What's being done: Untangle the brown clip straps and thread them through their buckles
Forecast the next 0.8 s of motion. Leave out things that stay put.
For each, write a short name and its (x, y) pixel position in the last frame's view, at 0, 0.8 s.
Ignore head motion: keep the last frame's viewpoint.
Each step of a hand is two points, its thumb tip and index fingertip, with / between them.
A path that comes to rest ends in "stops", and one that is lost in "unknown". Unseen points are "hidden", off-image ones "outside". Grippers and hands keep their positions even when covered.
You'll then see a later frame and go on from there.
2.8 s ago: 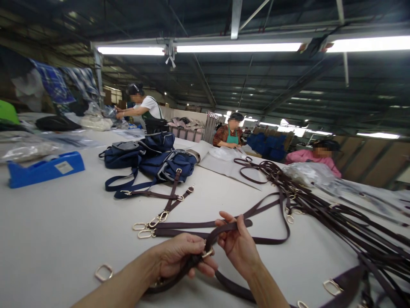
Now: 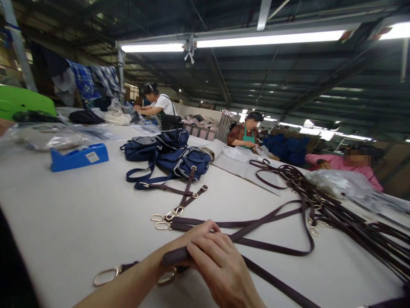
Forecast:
brown strap with gold buckle and clips: (192, 255) (206, 248)
right hand: (196, 258)/(187, 247) (213, 248)/(193, 236)

